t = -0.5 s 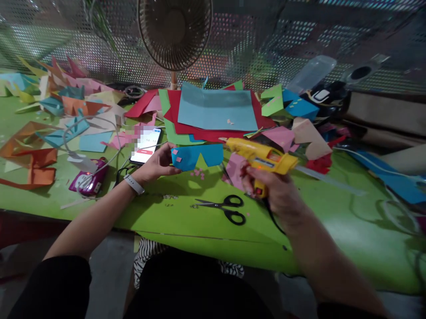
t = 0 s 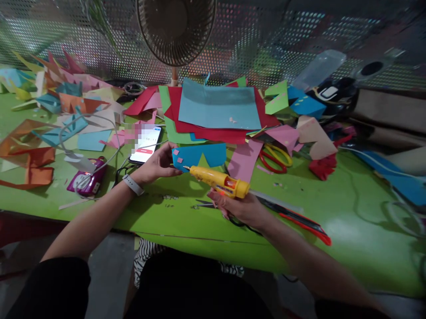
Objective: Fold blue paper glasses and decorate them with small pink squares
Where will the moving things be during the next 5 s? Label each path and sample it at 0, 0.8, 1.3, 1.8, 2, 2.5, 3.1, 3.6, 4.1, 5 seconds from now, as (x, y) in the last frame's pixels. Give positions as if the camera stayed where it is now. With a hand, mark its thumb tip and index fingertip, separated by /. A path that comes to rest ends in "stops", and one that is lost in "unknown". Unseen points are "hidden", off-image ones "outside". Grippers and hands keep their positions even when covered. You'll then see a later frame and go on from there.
blue paper glasses: (199, 153) (200, 154) (200, 155) (199, 155) (197, 150) (194, 143) stops
metal tweezers: (227, 171) (227, 171) (227, 171) (227, 171) (227, 171) (227, 171) (235, 164) (256, 154) (253, 163) (232, 171)
yellow hot glue gun: (220, 182) (219, 182) (219, 182) (217, 190) (241, 185) (282, 163) (288, 167) stops
left hand: (181, 176)/(177, 153) (181, 176)/(177, 154) (181, 176)/(178, 153) (181, 176)/(177, 154) (180, 171)/(175, 150) (178, 163)/(171, 144) (178, 163)/(171, 144) (178, 162)/(170, 143) (179, 163)/(171, 145) (180, 164)/(174, 145)
right hand: (204, 198)/(207, 195) (203, 197)/(212, 202) (203, 198)/(214, 204) (207, 201)/(219, 198) (235, 191)/(239, 183) (280, 169)/(285, 163) (238, 166)/(237, 160) (258, 144)/(256, 146) (235, 159)/(232, 164) (222, 173)/(217, 170)

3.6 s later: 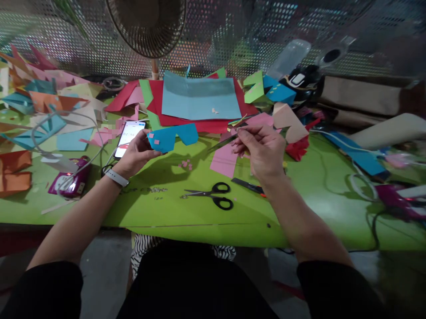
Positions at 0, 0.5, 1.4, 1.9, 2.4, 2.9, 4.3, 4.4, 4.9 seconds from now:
metal tweezers: (230, 140) (230, 150) (212, 159) (214, 158) (211, 162) (214, 162) (214, 163) stops
right hand: (234, 132)/(234, 135) (216, 149)/(214, 154) (205, 163)/(200, 161) (206, 160)/(203, 160) (204, 166)/(199, 163) (208, 165)/(204, 165) (206, 167)/(201, 166) stops

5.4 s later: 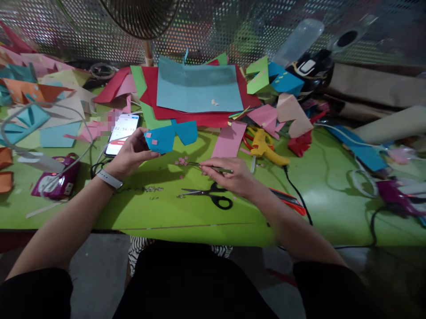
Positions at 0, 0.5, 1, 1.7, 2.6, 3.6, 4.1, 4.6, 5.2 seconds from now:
blue paper glasses: (172, 134) (172, 135) (178, 145) (182, 153) (177, 139) (179, 142) (181, 145) stops
metal tweezers: (212, 167) (211, 165) (222, 174) (210, 176) (204, 154) (206, 154) (208, 157) stops
small pink paper square: (186, 163) (186, 163) (177, 162) (164, 166) (164, 155) (164, 157) (164, 159) stops
left hand: (159, 157)/(151, 137) (159, 158)/(151, 137) (163, 165)/(159, 146) (164, 171)/(162, 150) (161, 162)/(155, 141) (163, 164)/(157, 143) (163, 167)/(159, 146) stops
right hand: (203, 170)/(197, 169) (202, 168)/(196, 154) (207, 173)/(199, 163) (195, 179)/(186, 172) (206, 148)/(205, 148) (207, 149)/(205, 150) (207, 152)/(207, 153) stops

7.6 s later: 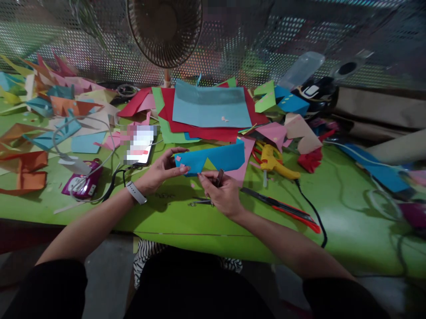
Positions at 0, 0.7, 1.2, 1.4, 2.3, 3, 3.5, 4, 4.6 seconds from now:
blue paper glasses: (208, 159) (210, 158) (195, 168) (190, 169) (176, 180) (177, 170) (175, 174) stops
metal tweezers: (219, 179) (220, 177) (210, 188) (213, 182) (229, 175) (229, 175) (229, 175) (229, 175) hidden
yellow hot glue gun: (274, 163) (274, 163) (274, 163) (274, 163) (274, 163) (274, 163) (274, 162) (281, 157) (227, 165)
small pink paper square: hidden (186, 170) (177, 190) (171, 191) (161, 197) (159, 191) (157, 187) stops
left hand: (188, 171)/(188, 152) (190, 178)/(190, 150) (188, 166)/(189, 166) (187, 168)/(182, 171) (182, 169)/(181, 173) (180, 168)/(181, 166) (180, 168)/(179, 168) (180, 170)/(179, 171) (176, 167)/(183, 167)
right hand: (198, 178)/(197, 183) (199, 176)/(198, 182) (189, 191)/(192, 197) (199, 182)/(196, 191) (258, 170)/(253, 162) (284, 184)/(278, 179) (274, 170)/(271, 159) (280, 164)/(283, 158) (217, 178)/(219, 180)

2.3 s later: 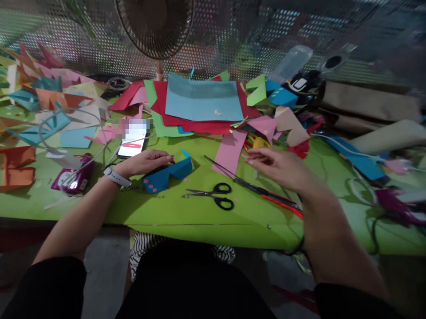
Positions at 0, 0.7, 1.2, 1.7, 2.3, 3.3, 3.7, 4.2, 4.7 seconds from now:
blue paper glasses: (168, 173) (169, 163) (168, 168) (166, 169) (168, 167) (167, 171) (168, 168) stops
yellow hot glue gun: (258, 144) (258, 144) (263, 153) (271, 146) (216, 157) (205, 164) (202, 166) stops
small pink paper square: (154, 190) (152, 184) (150, 180) (148, 182) (150, 182) (151, 184) (151, 179) stops
left hand: (174, 161)/(174, 166) (173, 161)/(174, 159) (172, 161)/(172, 162) (173, 163)/(172, 165) (169, 160)/(175, 160) (163, 169)/(172, 164) (164, 165)/(172, 161) stops
right hand: (247, 161)/(244, 154) (273, 174)/(267, 170) (264, 162)/(262, 152) (269, 155)/(271, 150) (208, 169)/(210, 172) (199, 177)/(196, 173) (196, 177)/(193, 171) stops

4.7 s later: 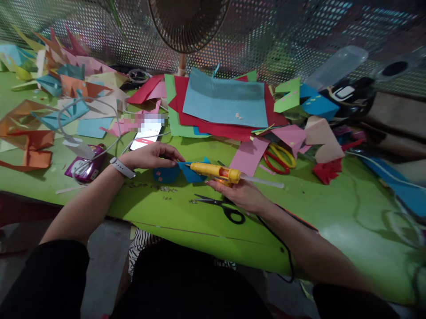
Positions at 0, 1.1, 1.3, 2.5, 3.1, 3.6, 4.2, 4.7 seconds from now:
blue paper glasses: (180, 169) (180, 169) (179, 168) (177, 163) (176, 162) (177, 163) (177, 163) (177, 154)
yellow hot glue gun: (216, 173) (214, 173) (215, 174) (221, 175) (218, 178) (222, 177) (235, 174) (276, 176)
small pink paper square: (160, 179) (159, 180) (159, 179) (156, 172) (154, 170) (155, 171) (155, 171) (157, 166)
left hand: (176, 166)/(184, 163) (176, 167)/(183, 164) (176, 166)/(183, 163) (173, 160)/(179, 156) (173, 157)/(178, 154) (173, 158)/(179, 156) (173, 157)/(178, 155) (173, 150)/(177, 146)
right hand: (206, 182)/(204, 176) (206, 183)/(205, 177) (206, 184)/(207, 179) (210, 185)/(211, 184) (209, 187)/(220, 190) (212, 187)/(212, 184) (221, 182)/(227, 184) (276, 181)/(273, 172)

